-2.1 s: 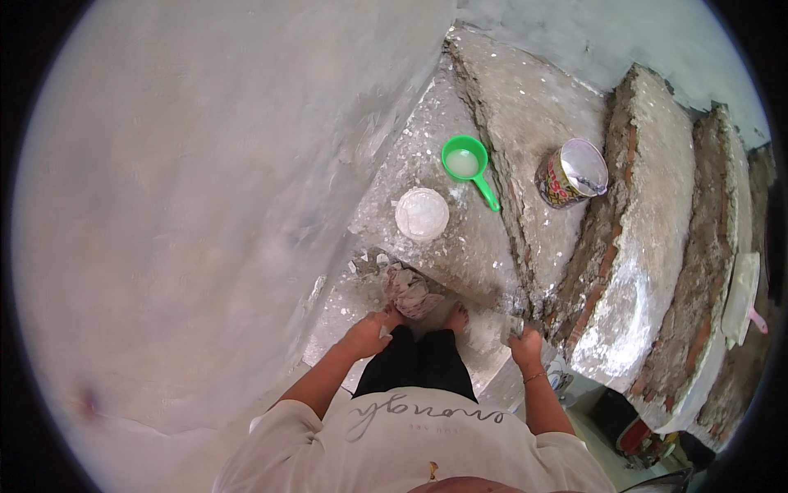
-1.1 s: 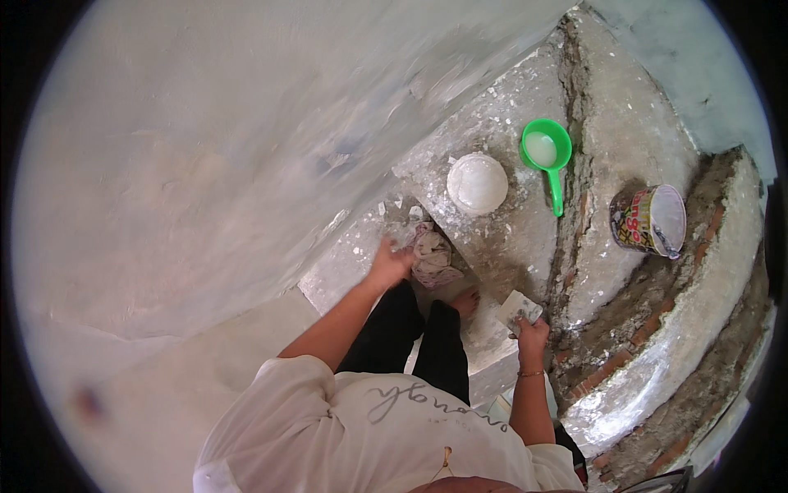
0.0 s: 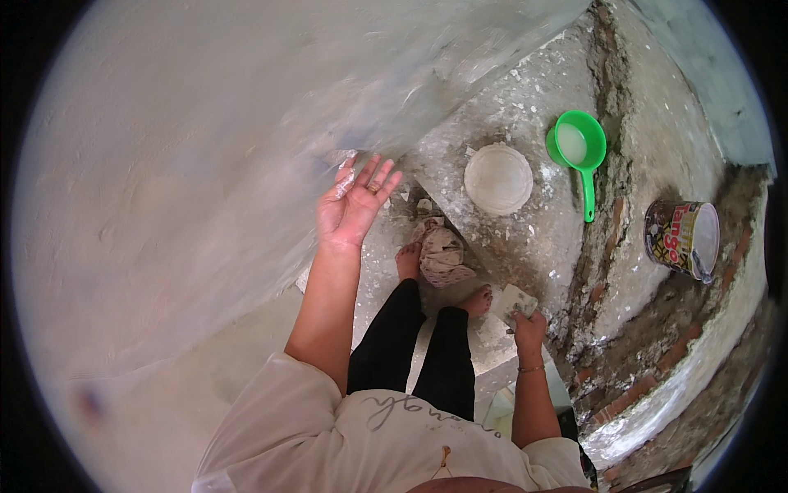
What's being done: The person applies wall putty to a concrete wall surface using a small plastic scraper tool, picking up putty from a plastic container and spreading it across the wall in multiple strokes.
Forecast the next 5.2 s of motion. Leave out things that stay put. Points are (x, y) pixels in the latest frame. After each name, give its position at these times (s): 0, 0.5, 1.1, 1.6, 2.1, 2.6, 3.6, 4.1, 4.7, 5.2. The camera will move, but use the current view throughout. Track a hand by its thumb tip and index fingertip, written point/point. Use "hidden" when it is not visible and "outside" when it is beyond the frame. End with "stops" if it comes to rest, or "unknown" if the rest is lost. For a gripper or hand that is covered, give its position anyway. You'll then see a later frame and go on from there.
small flat plastic scraper: (515, 306) (512, 306) (510, 301) (521, 293) (515, 287) (510, 295) (377, 244) (332, 225) stops
left hand: (350, 173)/(355, 158) (377, 212)/(361, 205) (370, 233)/(348, 224) (287, 281)/(302, 265) (295, 256)/(315, 241) (304, 242)/(327, 228) (337, 293)/(345, 293) (339, 316)/(341, 312) (345, 311)/(344, 304) (338, 310)/(337, 304)
right hand: (515, 311)/(517, 305) (512, 312)/(515, 305) (512, 306)/(513, 301) (523, 298)/(523, 292) (516, 292)/(517, 285) (512, 300)/(512, 294) (374, 251)/(381, 251) (320, 237)/(330, 227) (321, 235)/(332, 225) (321, 230)/(335, 219)

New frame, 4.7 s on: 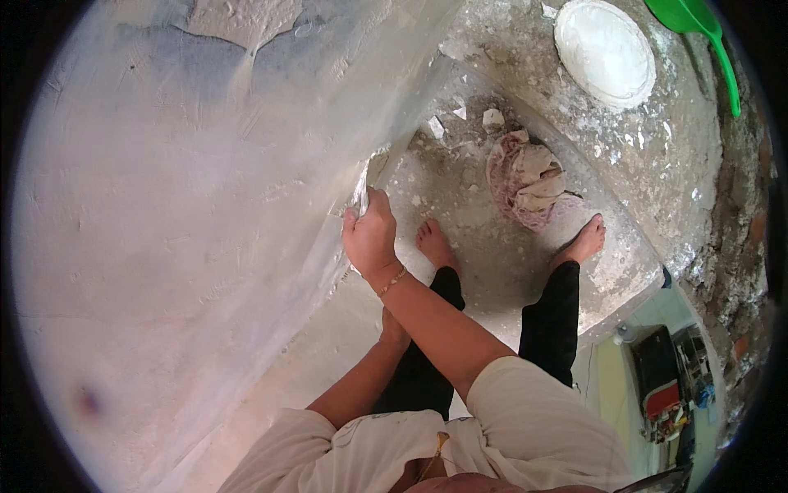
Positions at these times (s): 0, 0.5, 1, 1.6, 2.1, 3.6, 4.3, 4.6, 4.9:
small flat plastic scraper: (363, 187) (354, 189) (374, 166) (384, 166) (367, 177) (371, 180) (410, 188) (392, 181) (388, 182)
left hand: (420, 303)/(416, 292) (410, 304)/(407, 294) (398, 281)/(406, 279) (397, 279)/(404, 272) (407, 291)/(403, 278) (395, 280)/(400, 277) (383, 281)/(386, 279) (391, 288)/(388, 280) (389, 285)/(387, 279)
right hand: (349, 213)/(361, 191) (345, 205)/(361, 181) (364, 178)/(380, 163) (372, 182)/(387, 165) (360, 193)/(374, 175) (365, 189)/(373, 175) (398, 200)/(407, 186) (378, 193)/(384, 178) (378, 195)/(386, 181)

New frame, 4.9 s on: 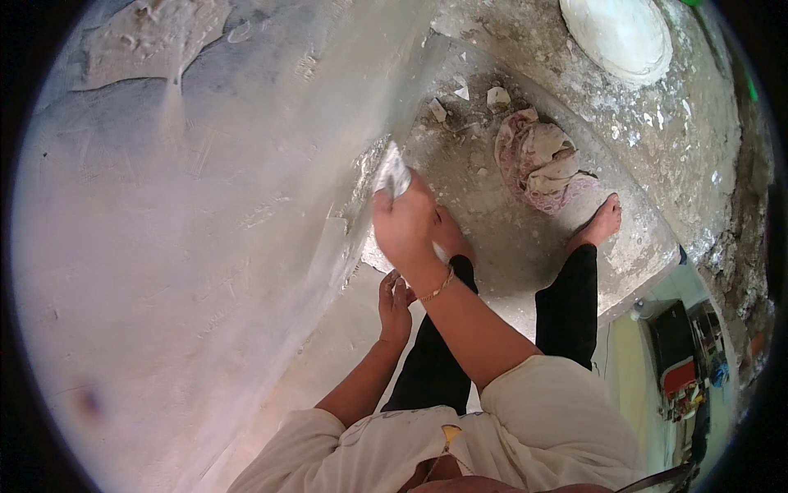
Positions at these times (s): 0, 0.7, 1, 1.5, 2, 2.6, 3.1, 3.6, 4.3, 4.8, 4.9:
small flat plastic scraper: (392, 171) (403, 166) (366, 177) (378, 168) (390, 134) (430, 95) (423, 78) (443, 59) (443, 59) (337, 151) (323, 149)
left hand: (401, 278)/(399, 270) (406, 270)/(406, 261) (398, 271)/(400, 263) (402, 272)/(401, 264) (398, 261)/(401, 255) (405, 261)/(405, 255) (402, 263)/(401, 259) (406, 256)/(404, 252) unknown
right hand: (382, 186)/(390, 170) (391, 178)/(396, 169) (367, 190)/(372, 175) (371, 186)/(383, 164) (375, 160)/(390, 138) (409, 111)/(421, 94) (420, 97)/(431, 83) (429, 78)/(435, 70) (428, 78)/(436, 73) (338, 197)/(350, 141) (323, 191)/(333, 133)

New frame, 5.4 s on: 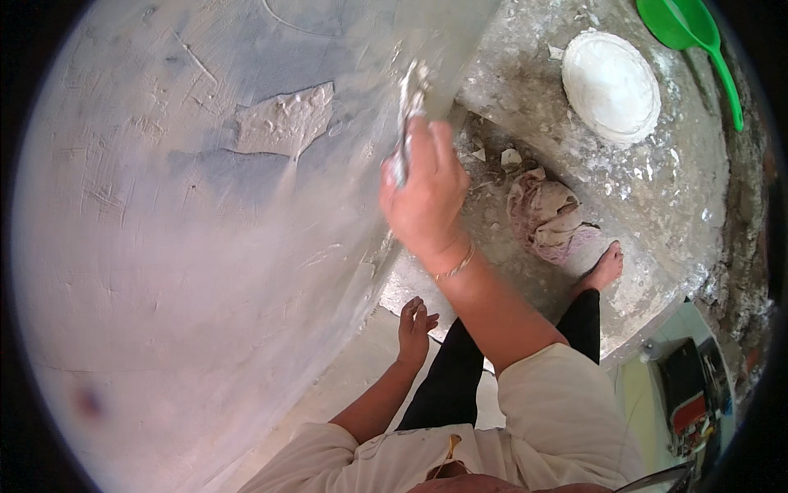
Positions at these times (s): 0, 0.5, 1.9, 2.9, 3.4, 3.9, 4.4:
small flat plastic scraper: (408, 117) (482, 42) (377, 127) outside outside outside (502, 6)
left hand: (422, 306)/(420, 297) (422, 304)/(421, 298) (434, 310)/(429, 301) (433, 310)/(426, 302) (439, 309)/(430, 298) (445, 313)/(436, 304) (445, 316)/(436, 308)
right hand: (387, 172)/(405, 125) (453, 83)/(474, 65) (377, 178)/(390, 119) (408, 32)/outside (292, 35)/outside outside (480, 20)/(487, 30)

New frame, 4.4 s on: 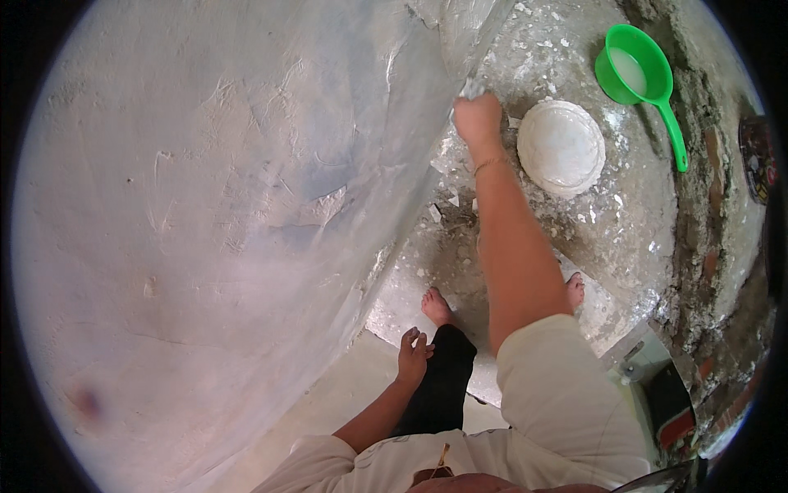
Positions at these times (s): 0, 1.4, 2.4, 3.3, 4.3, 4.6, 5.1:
small flat plastic scraper: (472, 90) hidden (419, 210) (478, 247) (479, 293) (478, 305) (519, 311)
right hand: (453, 105)/(459, 109) (477, 115)/(484, 111) (439, 203)/(438, 203) (495, 237)/(496, 226) (477, 258)/(480, 244) (476, 315)/(482, 307) (522, 310)/(522, 301)

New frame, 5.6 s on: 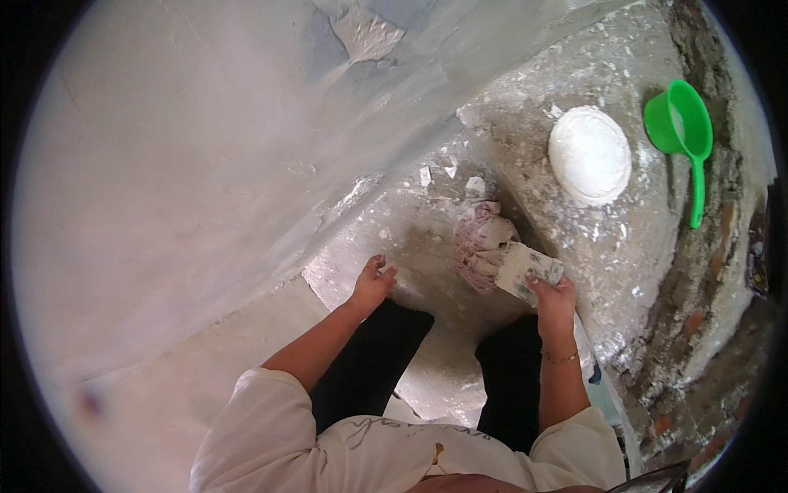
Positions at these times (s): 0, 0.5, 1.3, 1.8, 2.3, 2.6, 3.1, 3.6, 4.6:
small flat plastic scraper: (528, 272) (507, 273) (508, 251) (480, 251) (402, 160) (395, 167) (373, 177) (377, 181) (410, 165)
left hand: (395, 268)/(383, 256) (413, 269)/(411, 246) (374, 239)/(384, 212) (358, 238)/(362, 214) (350, 239)/(355, 216) (354, 237)/(358, 213) (353, 234)/(357, 211) (353, 235)/(358, 212) (318, 266)/(310, 264)
right hand: (530, 278)/(529, 265) (507, 282)/(503, 271) (510, 258)/(509, 250) (482, 254)/(480, 245) (408, 170)/(408, 157) (402, 170)/(398, 163) (379, 183)/(374, 180) (378, 188)/(380, 182) (415, 169)/(417, 168)

